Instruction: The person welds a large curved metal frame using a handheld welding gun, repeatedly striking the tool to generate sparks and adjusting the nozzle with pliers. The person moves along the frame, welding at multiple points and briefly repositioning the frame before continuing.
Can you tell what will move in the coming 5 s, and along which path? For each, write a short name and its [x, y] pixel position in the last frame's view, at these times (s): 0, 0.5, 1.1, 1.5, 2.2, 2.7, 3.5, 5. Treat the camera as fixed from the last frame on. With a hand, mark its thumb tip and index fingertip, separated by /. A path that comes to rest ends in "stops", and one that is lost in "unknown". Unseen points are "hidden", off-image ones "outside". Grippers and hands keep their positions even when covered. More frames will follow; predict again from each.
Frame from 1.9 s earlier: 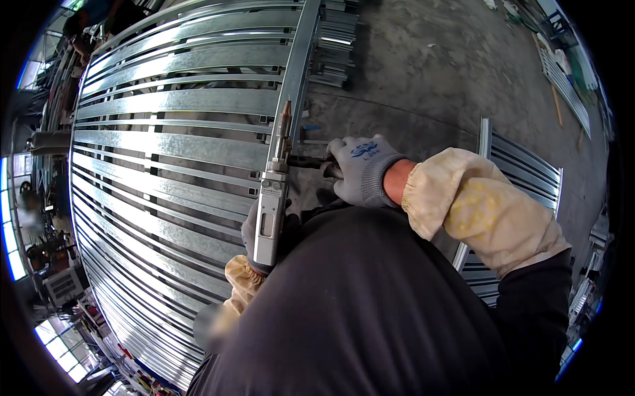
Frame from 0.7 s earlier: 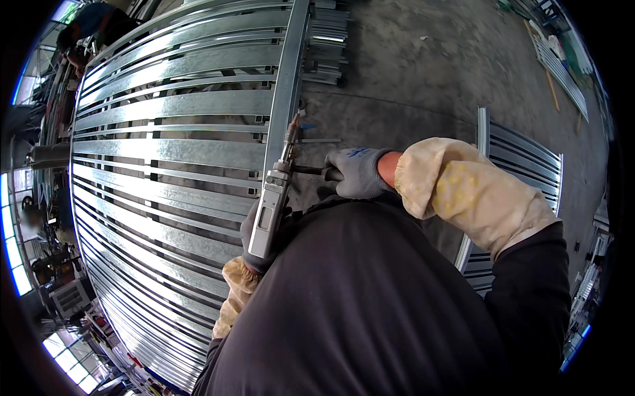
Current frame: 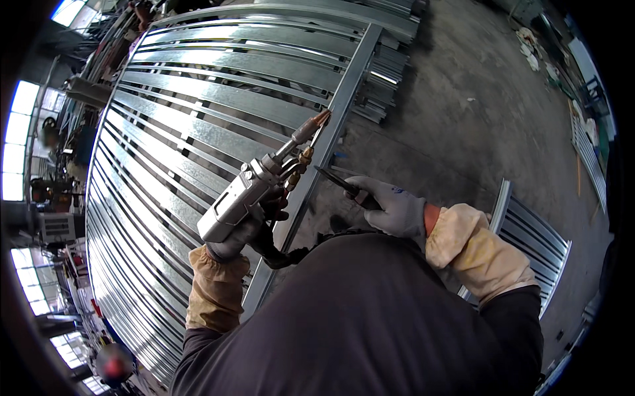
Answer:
silver handheld welding gun: [253, 185] [309, 193] [345, 210] [342, 214] [344, 208] [340, 203] [345, 234] [241, 198]
red-handled needle-nose pliers: [347, 187] [368, 172] [396, 187] [399, 193] [394, 193] [422, 122] [384, 148] [392, 127]
left hand: [255, 221]/[264, 180] [326, 226]/[321, 205] [358, 237]/[352, 216] [353, 242]/[351, 217] [358, 237]/[351, 206] [351, 234]/[351, 198] [349, 228]/[341, 209] [208, 235]/[261, 207]
right hand: [365, 212]/[345, 182] [393, 192]/[383, 159] [415, 205]/[405, 185] [418, 208]/[408, 191] [409, 207]/[397, 191] [409, 148]/[408, 135] [360, 171]/[365, 162] [348, 181]/[346, 152]

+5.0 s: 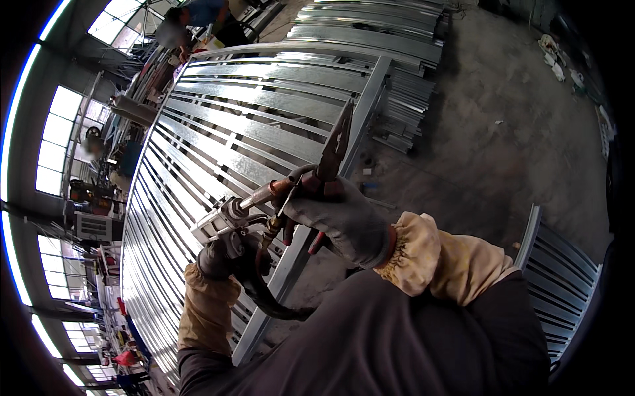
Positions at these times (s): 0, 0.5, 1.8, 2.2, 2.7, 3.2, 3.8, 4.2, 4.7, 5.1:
silver handheld welding gun: [230, 216] [330, 223] [336, 222] [327, 205] [380, 163] [389, 159] [396, 163] [396, 162] [398, 155] [390, 171]
red-handled needle-nose pliers: [327, 168] [412, 201] [397, 206] [397, 194] [403, 177] [401, 163] hidden hidden hidden hidden
left hand: [212, 240]/[258, 226] [309, 239]/[345, 237] [320, 235]/[355, 237] [311, 224]/[330, 219] [384, 178]/[377, 172] [401, 175]/[391, 169] [404, 178]/[397, 171] [403, 176]/[396, 170] [404, 177]/[400, 166] [396, 200]/[392, 180]
right hand: [289, 208]/[286, 188] [377, 227]/[379, 202] [364, 226]/[365, 197] [385, 198]/[386, 192] [384, 191]/[386, 182] [393, 179]/[392, 166] [392, 183]/[397, 172] [391, 184]/[396, 171] [391, 182]/[394, 175] [388, 184]/[390, 174]

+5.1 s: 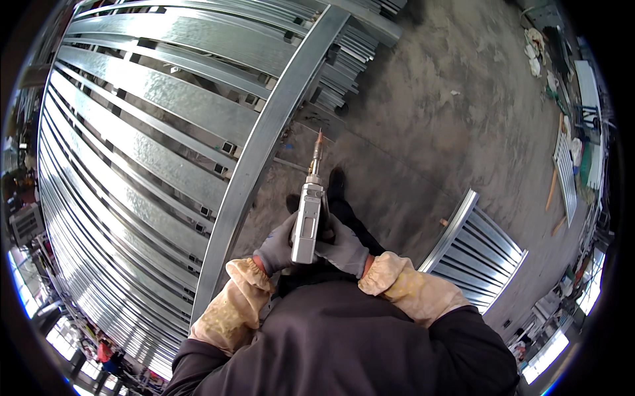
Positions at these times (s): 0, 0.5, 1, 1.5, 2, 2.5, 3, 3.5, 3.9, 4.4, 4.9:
silver handheld welding gun: [312, 205] [260, 259] [247, 290] [235, 288] [223, 293] [249, 281] [253, 278] [238, 281] [242, 281] [240, 278] [238, 282]
red-handled needle-nose pliers: hidden [344, 251] [327, 252] [311, 234] [276, 251] [268, 221] [252, 229] [252, 245] [239, 257] [240, 260] [242, 262]
left hand: [316, 256]/[313, 215] [250, 285]/[265, 275] [244, 316]/[254, 299] [250, 324]/[237, 289] [232, 317]/[236, 292] [248, 287]/[257, 282] [255, 286]/[268, 278] [241, 297]/[252, 282] [237, 290]/[253, 284] [249, 310]/[250, 281] [242, 299]/[246, 284]
right hand: [308, 245]/[311, 216] [333, 293]/[327, 248] [332, 278]/[318, 257] [318, 259]/[313, 230] [286, 273]/[277, 261] [287, 231]/[255, 211] [266, 239]/[253, 226] [269, 256]/[253, 238] [255, 262]/[234, 244] [256, 271]/[236, 260] [258, 272]/[234, 261]

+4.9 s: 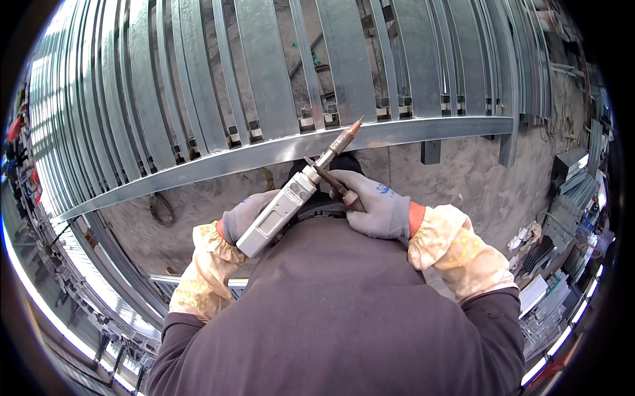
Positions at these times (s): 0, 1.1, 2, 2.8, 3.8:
silver handheld welding gun: [294, 195] [304, 207] [311, 217] [291, 206] [259, 191]
red-handled needle-nose pliers: [340, 189] [349, 200] [363, 212] [338, 191] [371, 168]
left hand: [286, 215]/[298, 202] [294, 228]/[301, 199] [294, 243]/[296, 196] [283, 231]/[291, 208] [259, 222]/[266, 201]
right hand: [354, 212]/[328, 179] [360, 224]/[335, 197] [380, 236]/[361, 224] [351, 208]/[315, 182] [380, 180]/[364, 156]

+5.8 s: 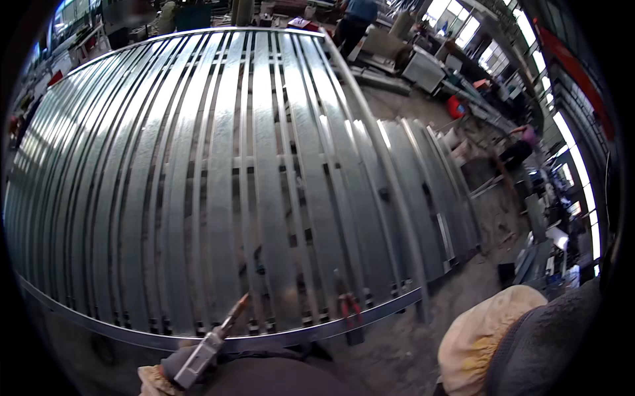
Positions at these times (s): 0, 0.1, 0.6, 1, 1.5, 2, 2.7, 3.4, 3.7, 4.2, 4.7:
silver handheld welding gun: [210, 346] [203, 355] [200, 339] [211, 304] [213, 295] [222, 288] [232, 289] stops
left hand: [222, 317]/[236, 324] [200, 335]/[216, 343] [193, 342]/[212, 348] [199, 344]/[216, 307] [193, 302]/[180, 265] [228, 295]/[229, 274] [236, 293]/[237, 275] stops
right hand: [419, 315]/[431, 278] [395, 337]/[422, 313] [242, 319]/[225, 297] [248, 292]/[245, 285] [246, 288]/[245, 284] [249, 287]/[247, 285] [256, 289]/[253, 289] [262, 285]/[257, 285] [261, 286]/[258, 285] stops

